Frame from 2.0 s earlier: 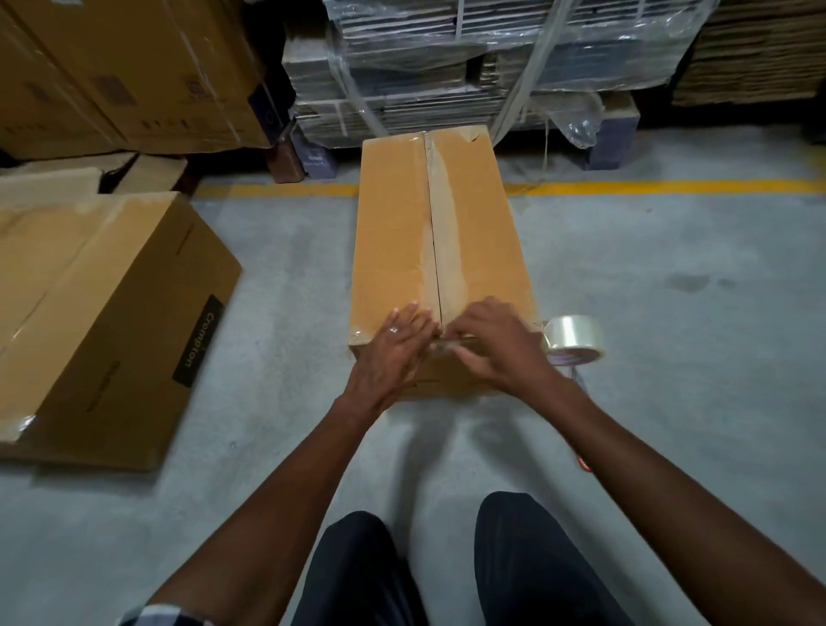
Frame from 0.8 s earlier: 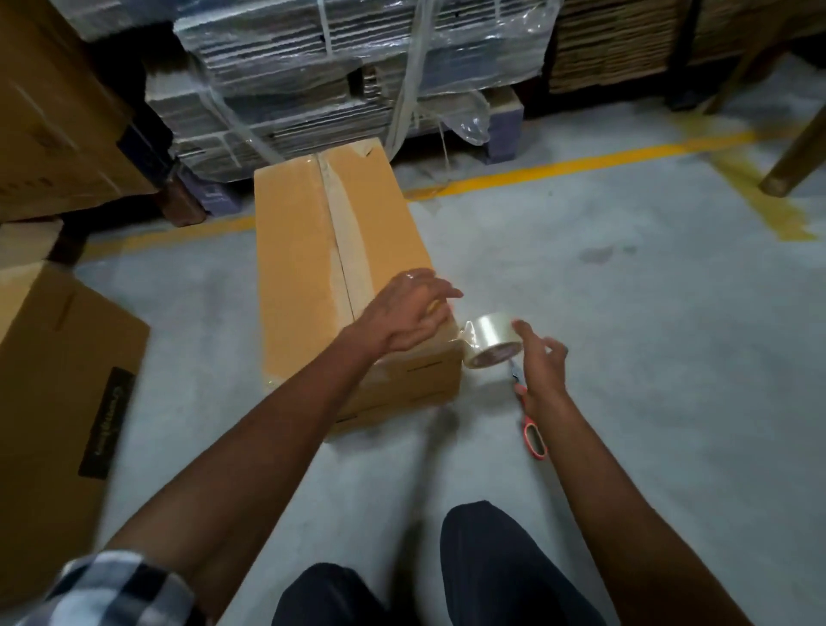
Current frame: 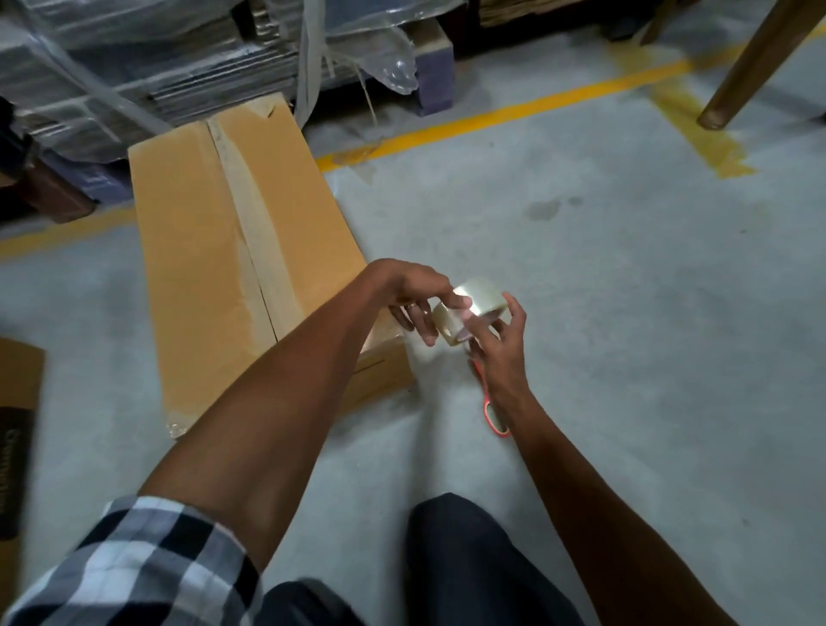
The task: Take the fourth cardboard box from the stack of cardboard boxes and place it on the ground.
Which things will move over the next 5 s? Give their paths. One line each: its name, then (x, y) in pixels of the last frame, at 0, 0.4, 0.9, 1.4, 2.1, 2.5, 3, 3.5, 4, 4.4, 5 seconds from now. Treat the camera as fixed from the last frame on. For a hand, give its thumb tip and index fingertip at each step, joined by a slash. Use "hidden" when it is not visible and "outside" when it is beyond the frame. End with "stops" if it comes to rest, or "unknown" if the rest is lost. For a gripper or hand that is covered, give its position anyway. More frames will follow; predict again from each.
taped cardboard box with pale torn seam: (252, 258) (252, 258) (252, 258) (252, 258) (252, 258) (252, 258) (252, 258) (252, 258) (252, 258) (252, 258) (254, 277)
roll of clear tape: (470, 310) (470, 297) (477, 298) (482, 303) (465, 244) (374, 206) (371, 219) (419, 255) (455, 265) (487, 338) (489, 380)
orange-handled scissors: (490, 398) (488, 381) (479, 411) (448, 389) (469, 402) (477, 417) stops
left hand: (468, 305)/(455, 319) (466, 298)/(453, 305) (470, 297)/(458, 303) (472, 301)/(459, 307) (459, 256)/(454, 257) (374, 229)/(368, 227) (376, 249)/(367, 245) (389, 297)/(398, 268) (449, 317)/(405, 263) (432, 395)/(442, 355) (178, 348)/(150, 329)
right hand: (464, 315)/(498, 293) (486, 428)/(507, 412) (471, 453)/(491, 452) (438, 415)/(440, 422) (454, 425)/(487, 442) (407, 327)/(421, 349) (382, 330)/(403, 313) (424, 252)/(436, 237) (453, 279)/(489, 290) (483, 345)/(501, 354) (361, 288)/(371, 296)

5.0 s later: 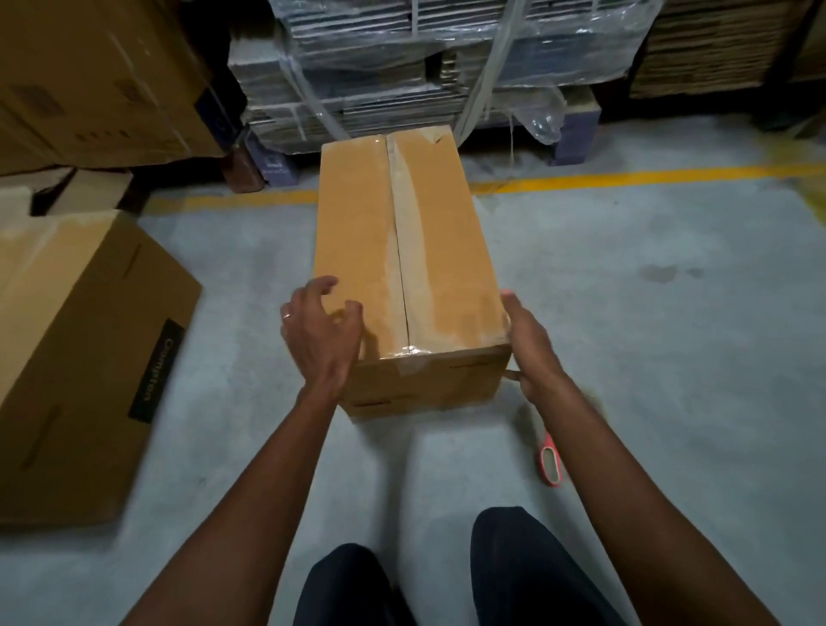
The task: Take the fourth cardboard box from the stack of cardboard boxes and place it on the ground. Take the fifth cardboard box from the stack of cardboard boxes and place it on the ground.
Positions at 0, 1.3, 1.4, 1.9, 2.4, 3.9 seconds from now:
taped cardboard box with pale torn seam: (407, 265) (403, 249) (398, 260) outside outside outside
left hand: (351, 301)/(334, 282) (330, 325)/(322, 321) (319, 340)/(304, 328) outside unknown
right hand: (501, 293)/(498, 305) (457, 323)/(473, 322) (453, 344)/(475, 346) unknown

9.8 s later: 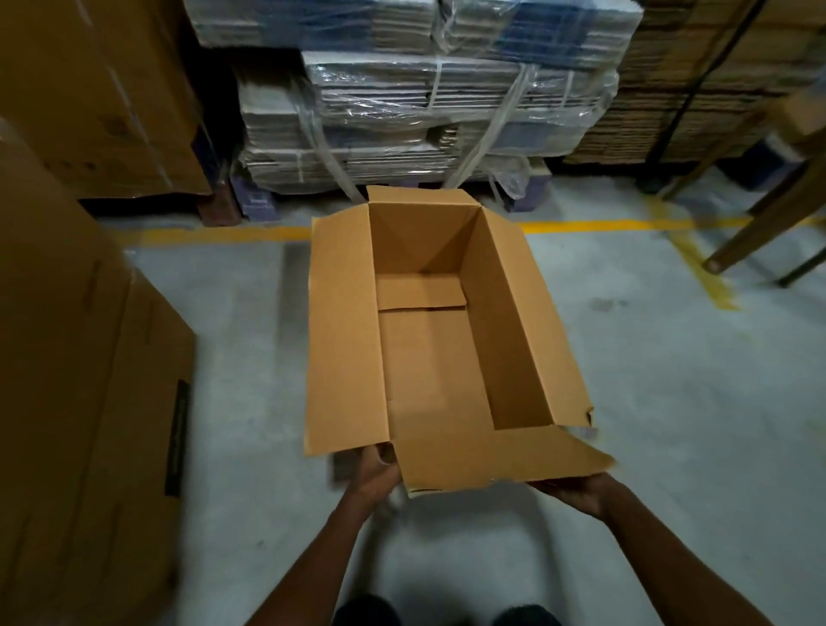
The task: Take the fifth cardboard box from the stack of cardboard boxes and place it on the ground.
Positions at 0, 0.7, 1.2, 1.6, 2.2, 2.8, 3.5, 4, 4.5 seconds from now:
plain cardboard box with loose flaps: (436, 342) (450, 328) (457, 323) (460, 331) (454, 329) (443, 343) (440, 379) (445, 378) (453, 382)
left hand: (417, 456)/(403, 433) (419, 416)/(375, 425) (378, 354)/(333, 361) (382, 332)/(370, 315) (419, 360)/(415, 341) (440, 407)/(422, 401) (268, 374)/(223, 376) (245, 393)/(222, 385) (388, 436)/(368, 424)
right hand: (536, 449)/(532, 446) (507, 404)/(520, 411) (500, 396)/(505, 418) (494, 398)/(503, 414) (484, 366)/(502, 344) (493, 418)/(478, 416) (530, 441)/(516, 437) (503, 414)/(503, 410) (492, 444)/(490, 435)

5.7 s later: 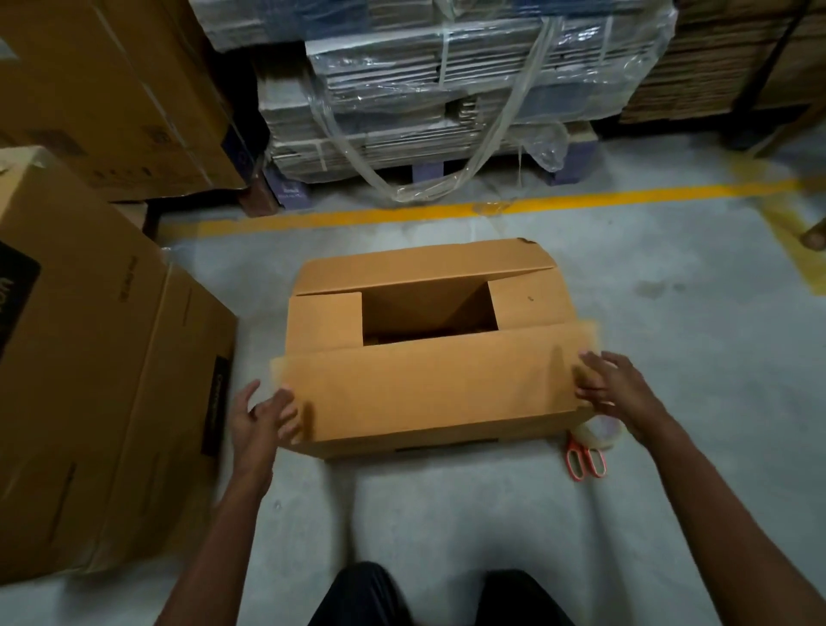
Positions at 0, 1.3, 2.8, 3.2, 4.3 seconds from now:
plain cardboard box with loose flaps: (432, 355) (439, 362) (417, 390) (424, 382) (424, 382)
roll of clear tape: (599, 430) (599, 430) (611, 402) (537, 329) (403, 348)
left hand: (287, 392)/(260, 382) (326, 373)/(278, 329) (329, 313)/(304, 292) (500, 304)/(489, 278) (367, 318)/(386, 328)
right hand: (590, 350)/(586, 356) (594, 232)/(563, 262) (616, 421)/(622, 414) (561, 362)/(548, 348) (440, 357)/(418, 343)

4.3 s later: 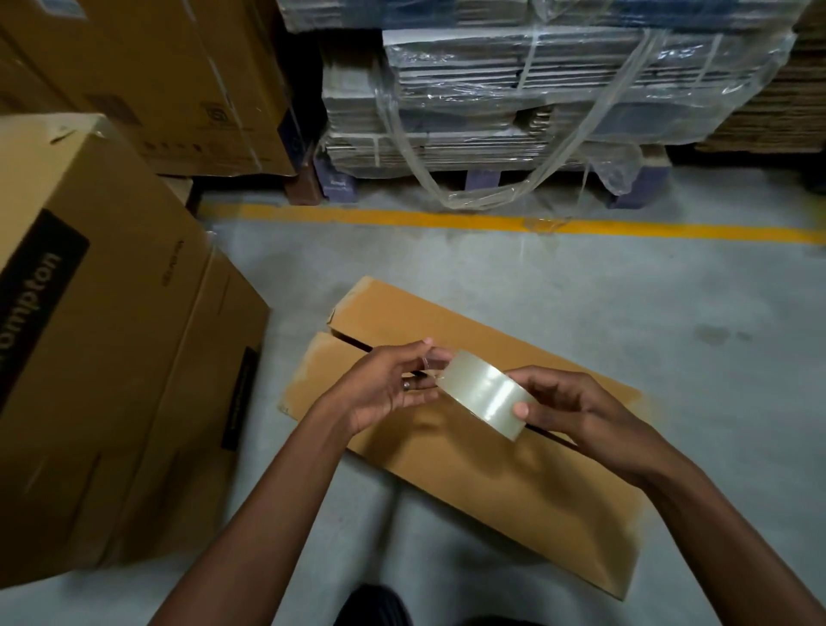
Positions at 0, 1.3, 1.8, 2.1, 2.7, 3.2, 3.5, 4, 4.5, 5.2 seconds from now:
plain cardboard box with loose flaps: (471, 426) (471, 426) (471, 426) (471, 426) (476, 403) (473, 409) (478, 413) (485, 420) stops
roll of clear tape: (485, 394) (352, 336) (362, 340) (371, 350) (370, 353) (377, 356) (400, 364) (474, 395) (474, 394) (622, 459)
left hand: (431, 342)/(450, 357) (328, 315)/(337, 319) (311, 315)/(321, 320) (302, 323)/(312, 323) (331, 345)/(315, 344) (321, 341)/(334, 332) (319, 335)/(330, 339) (358, 365)/(350, 324) (435, 412)/(414, 350) (415, 408)/(412, 347)
right hand: (519, 405)/(493, 384) (357, 368)/(374, 343) (370, 366)/(379, 332) (375, 375)/(379, 335) (368, 373)/(377, 332) (376, 385)/(381, 335) (399, 388)/(402, 332) (470, 419)/(463, 366) (473, 424)/(474, 376) (599, 476)/(587, 425)

